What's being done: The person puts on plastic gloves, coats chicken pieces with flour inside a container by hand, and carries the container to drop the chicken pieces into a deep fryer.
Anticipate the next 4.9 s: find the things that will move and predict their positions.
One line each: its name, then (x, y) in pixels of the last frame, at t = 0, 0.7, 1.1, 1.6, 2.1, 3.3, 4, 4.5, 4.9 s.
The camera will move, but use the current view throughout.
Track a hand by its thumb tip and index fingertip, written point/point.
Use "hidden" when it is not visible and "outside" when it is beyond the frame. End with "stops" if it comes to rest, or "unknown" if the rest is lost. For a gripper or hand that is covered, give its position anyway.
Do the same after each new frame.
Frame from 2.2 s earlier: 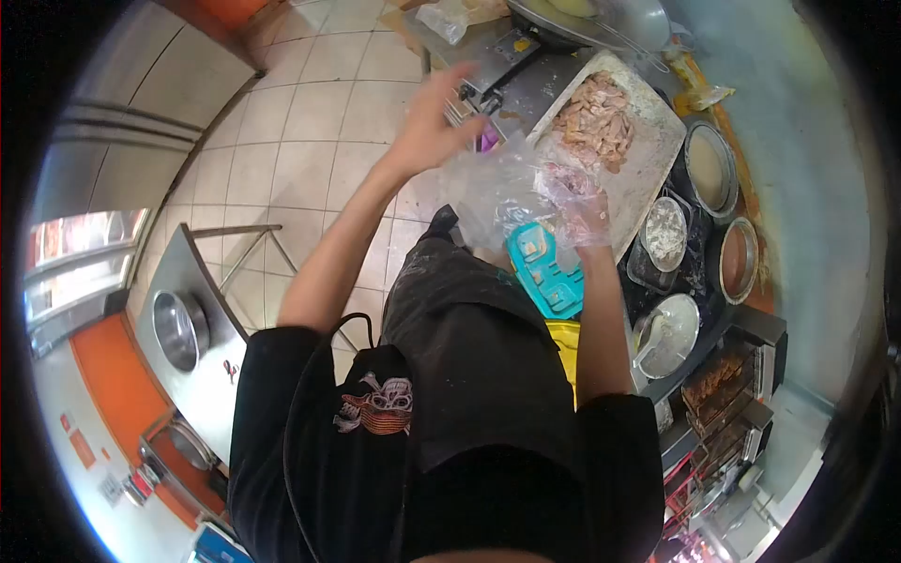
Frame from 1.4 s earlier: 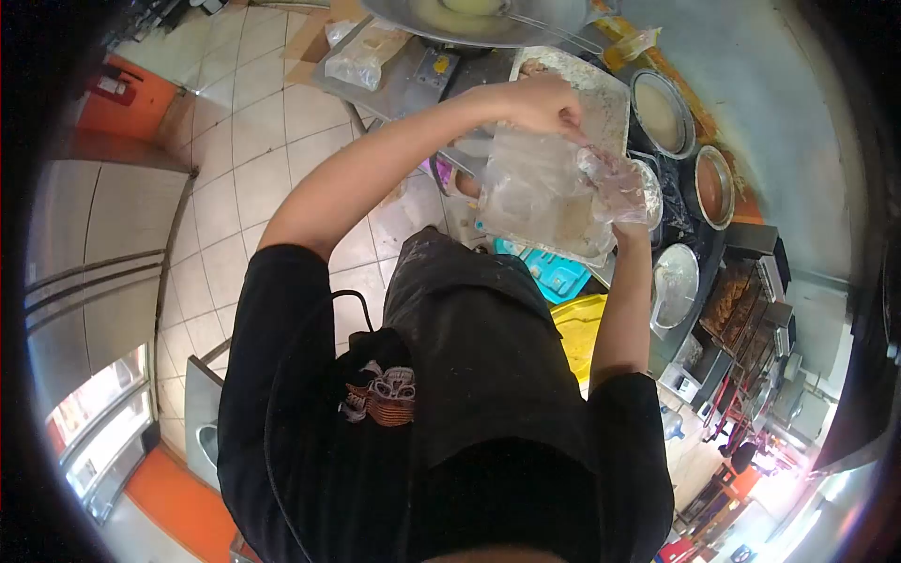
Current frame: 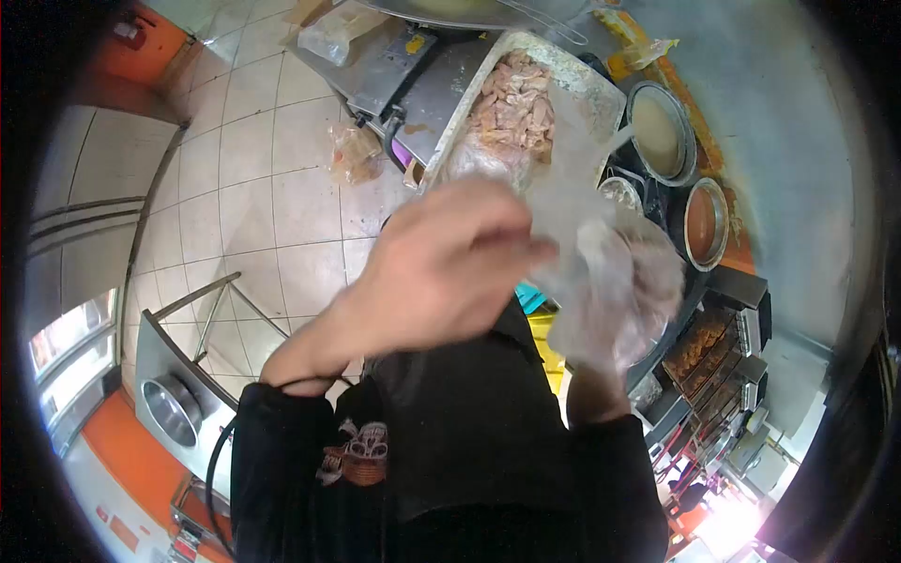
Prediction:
left hand: (507, 252)/(533, 255) (438, 155)/(490, 175) (392, 139)/(443, 128) (416, 118)/(453, 106) (481, 92)/(504, 99) (472, 170)/(452, 148) (478, 171)/(465, 161) (474, 170)/(471, 144) (469, 175)/(464, 167)
right hand: (592, 258)/(601, 248) (465, 237)/(444, 228) (410, 223)/(415, 220) (435, 215)/(436, 211) (469, 192)/(471, 186) (490, 189)/(509, 180) (521, 202)/(530, 197) (516, 208)/(529, 203) (512, 196)/(518, 190)

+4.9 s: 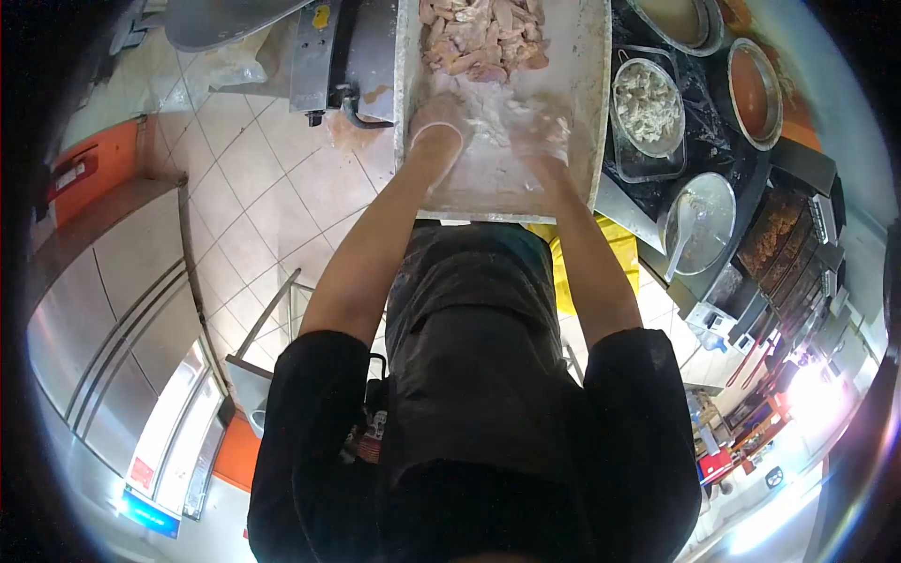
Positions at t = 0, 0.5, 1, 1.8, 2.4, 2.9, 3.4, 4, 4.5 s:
left hand: (456, 115)/(448, 107) (444, 131)/(422, 122) (482, 159)/(470, 142) (477, 106)/(464, 108) (481, 95)/(471, 85) (639, 2)/outside (487, 84)/(464, 67) (481, 163)/(467, 154) (463, 131)/(453, 111)
right hand: (509, 126)/(516, 114) (472, 139)/(474, 125) (523, 158)/(533, 137) (510, 143)/(524, 125) (548, 131)/(554, 108) (670, 14)/(675, 16) (564, 92)/(583, 70) (496, 150)/(497, 126) (498, 158)/(495, 143)

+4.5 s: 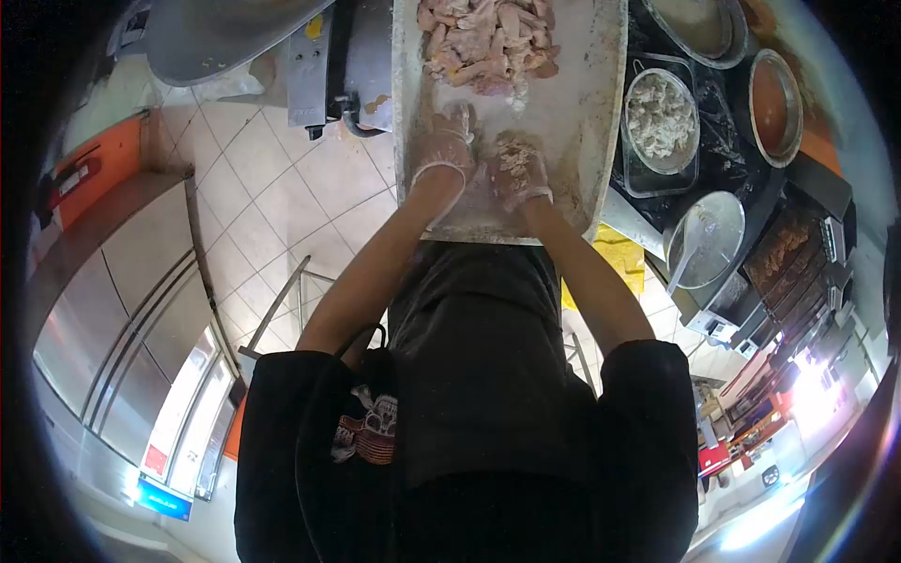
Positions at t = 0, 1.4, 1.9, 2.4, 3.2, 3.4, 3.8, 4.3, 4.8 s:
left hand: (468, 143)/(458, 122) (520, 167)/(513, 151) (495, 166)/(482, 148) (481, 157)/(467, 144) (529, 91)/(522, 69) (673, 22)/(670, 6) (673, 15)/(670, 10) (477, 139)/(463, 111) (462, 179)/(458, 160)
right hand: (503, 171)/(501, 154) (528, 168)/(538, 140) (531, 160)/(541, 147) (546, 172)/(541, 152) (611, 122)/(618, 108) (694, 57)/(704, 57) (691, 43)/(700, 45) (485, 157)/(491, 134) (525, 196)/(522, 163)

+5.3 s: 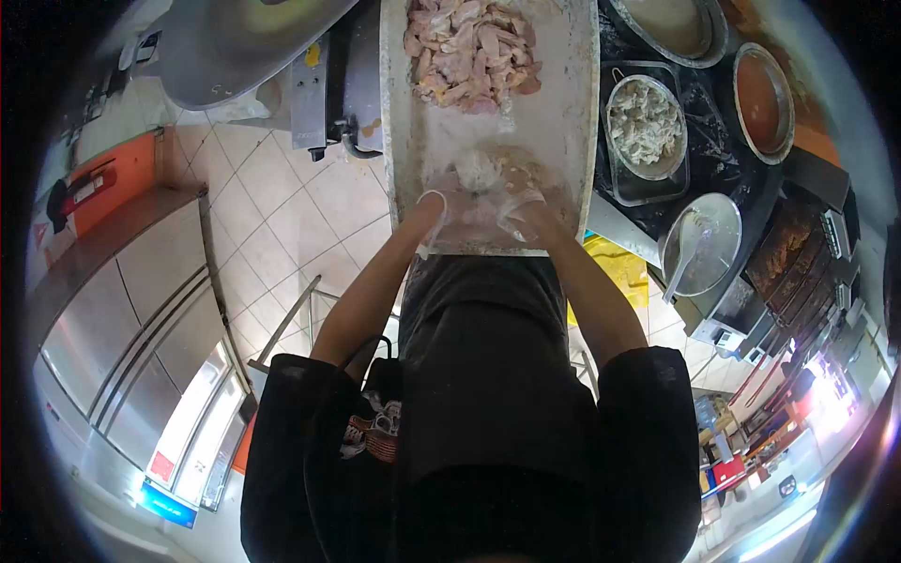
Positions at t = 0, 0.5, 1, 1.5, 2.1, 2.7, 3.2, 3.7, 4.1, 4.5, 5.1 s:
perforated metal colander: (669, 21) (669, 21) (669, 21) (669, 21) (669, 21) (669, 21) (669, 21) (669, 21) (669, 21) (658, 1) outside
left hand: (471, 212)/(465, 196) (489, 189)/(486, 184) (459, 154)/(443, 129) (467, 165)/(457, 161) (465, 142)/(435, 113) (454, 162)/(446, 152) (443, 166)/(439, 162) (462, 191)/(455, 159) (469, 190)/(458, 163) (494, 185)/(483, 151) (524, 182)/(518, 154)
right hand: (500, 206)/(501, 179) (499, 210)/(504, 194) (501, 183)/(506, 155) (467, 162)/(475, 146) (489, 131)/(502, 97) (499, 187)/(505, 174) (474, 192)/(476, 163) (496, 175)/(493, 153) (588, 71)/(604, 53) (601, 10)/(619, 3) (653, 16)/(666, 3)

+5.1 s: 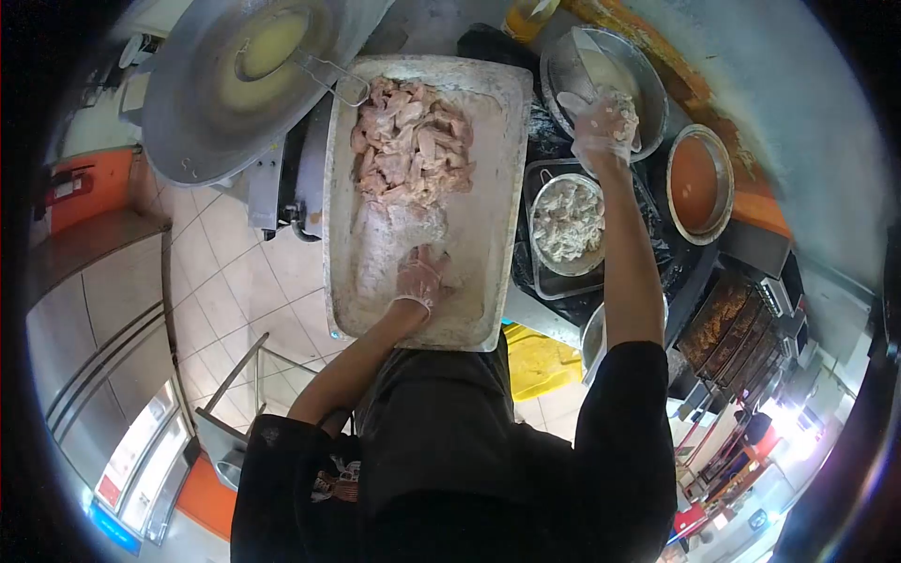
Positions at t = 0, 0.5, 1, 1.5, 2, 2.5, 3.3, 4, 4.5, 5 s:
perforated metal colander: (597, 87) (593, 90) (602, 89) (605, 92) (602, 94) (605, 82) (607, 83) (467, 177) (497, 159) (647, 93)
left hand: (449, 280)/(445, 253) (429, 275)/(425, 270) (424, 283)/(421, 265) (401, 290)/(396, 275) (404, 290)/(396, 265) (394, 293)/(391, 268) (402, 286)/(398, 267) (392, 270)/(372, 245) (412, 313)/(381, 265) (404, 276)/(391, 251)
right hand: (585, 115)/(602, 100) (596, 133)/(605, 116) (602, 137)/(613, 115) (595, 126)/(599, 102) (607, 139)/(605, 121) (619, 136)/(618, 106) (623, 133)/(613, 106) (532, 270)/(536, 251) (537, 245)/(553, 225) (706, 152)/(698, 153)

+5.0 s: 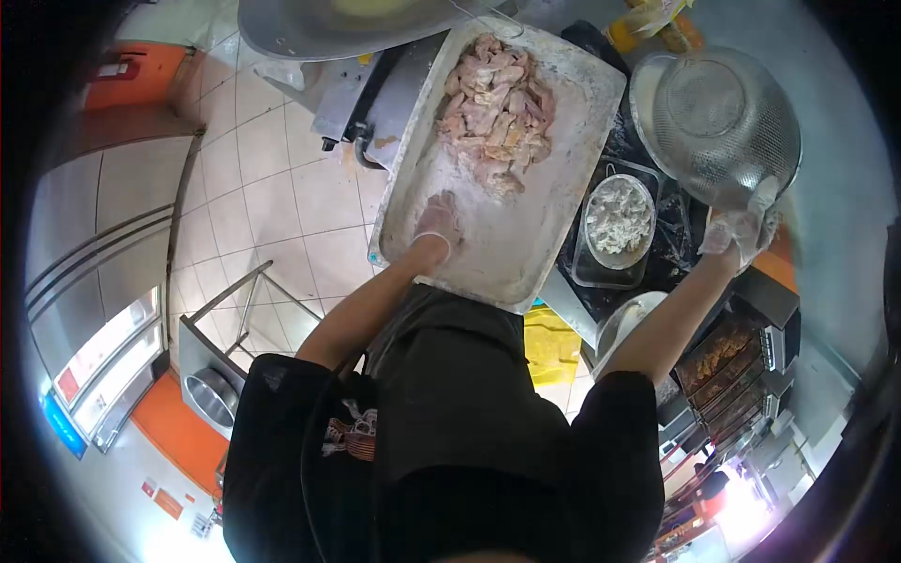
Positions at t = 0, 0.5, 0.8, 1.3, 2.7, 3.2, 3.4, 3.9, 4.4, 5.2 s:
perforated metal colander: (721, 128) (671, 107) (673, 122) stops
pile of raw chicken pieces: (496, 113) (496, 113) (496, 113) (496, 113) (509, 101) (502, 109) (502, 109) (515, 103) (515, 111) (508, 127)
left hand: (457, 223)/(450, 195) (457, 206)/(420, 188) (472, 210)/(436, 183) (469, 144)/(488, 146) (505, 114)/(482, 78) (466, 211)/(451, 191) (487, 162)/(478, 147) (523, 71)/(488, 49) (471, 135)/(454, 132) (471, 191)/(470, 190)
right hand: (764, 181)/(753, 185) (656, 152)/(678, 150) (474, 228)/(484, 216) (495, 165)/(504, 158) (505, 137)/(517, 121) (464, 205)/(474, 191) (481, 161)/(490, 150) (459, 159)/(469, 154) (509, 164)/(529, 147) (461, 220)/(462, 206)

